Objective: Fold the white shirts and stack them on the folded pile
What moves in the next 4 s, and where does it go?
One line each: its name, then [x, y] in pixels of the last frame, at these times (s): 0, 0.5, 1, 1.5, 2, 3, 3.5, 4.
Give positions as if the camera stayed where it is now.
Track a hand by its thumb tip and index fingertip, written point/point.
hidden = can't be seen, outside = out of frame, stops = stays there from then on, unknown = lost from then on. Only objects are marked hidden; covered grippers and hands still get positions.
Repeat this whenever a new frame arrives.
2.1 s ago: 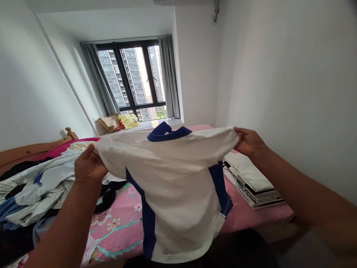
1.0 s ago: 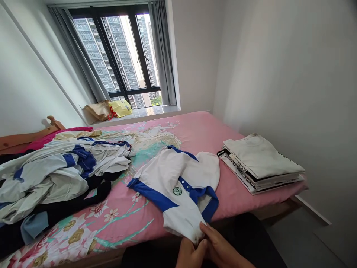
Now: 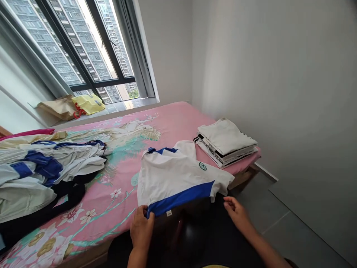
white polo shirt with blue side panels: [178, 177] [175, 179] [174, 180] [177, 180] [178, 180] [173, 181] [184, 161] [162, 176]
left hand: [149, 211]/[146, 206] [141, 214]/[141, 213] [139, 219]/[142, 214] [140, 210]/[132, 198] [137, 207]/[137, 204] unknown
right hand: [224, 204]/[224, 199] [214, 197]/[213, 197] [245, 182]/[246, 182] unknown

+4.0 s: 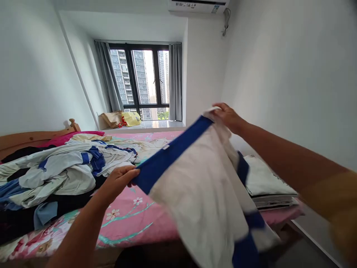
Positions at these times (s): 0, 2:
white polo shirt with blue side panels: [201, 190] [175, 203]
left hand: [136, 170]/[131, 178] [117, 222]/[115, 225]
right hand: [213, 111]/[212, 106] [228, 245]/[219, 237]

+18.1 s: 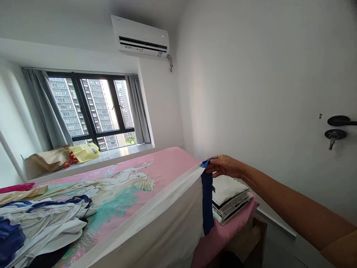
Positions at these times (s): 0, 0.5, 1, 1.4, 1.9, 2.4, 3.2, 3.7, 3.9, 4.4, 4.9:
white polo shirt with blue side panels: [162, 231] [167, 248] [134, 183] [155, 237] [157, 234] [157, 236] [158, 238] [156, 239] stops
right hand: [209, 161]/[205, 163] [203, 169]/[203, 171] [194, 146]/[192, 146] [215, 237]/[208, 234] [184, 267]/[178, 267] [186, 267]/outside outside outside outside outside [200, 267]/[196, 264]

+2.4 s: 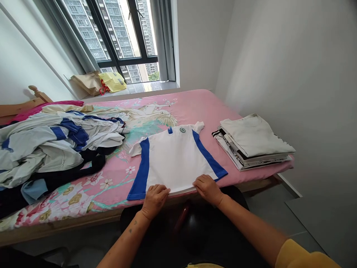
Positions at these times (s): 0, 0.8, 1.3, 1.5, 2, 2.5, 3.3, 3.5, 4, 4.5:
left hand: [167, 192]/[170, 191] [167, 196]/[171, 192] [153, 198]/[157, 194] [143, 200]/[145, 195] [141, 199]/[144, 193] [146, 197]/[150, 192] stops
right hand: [196, 184]/[194, 186] [200, 190]/[194, 187] [199, 189]/[195, 187] [200, 189]/[195, 187] [200, 189]/[195, 187] [207, 187]/[204, 185] [217, 177]/[212, 176] [220, 181]/[216, 181] [225, 178]/[218, 175] [226, 180]/[217, 173]

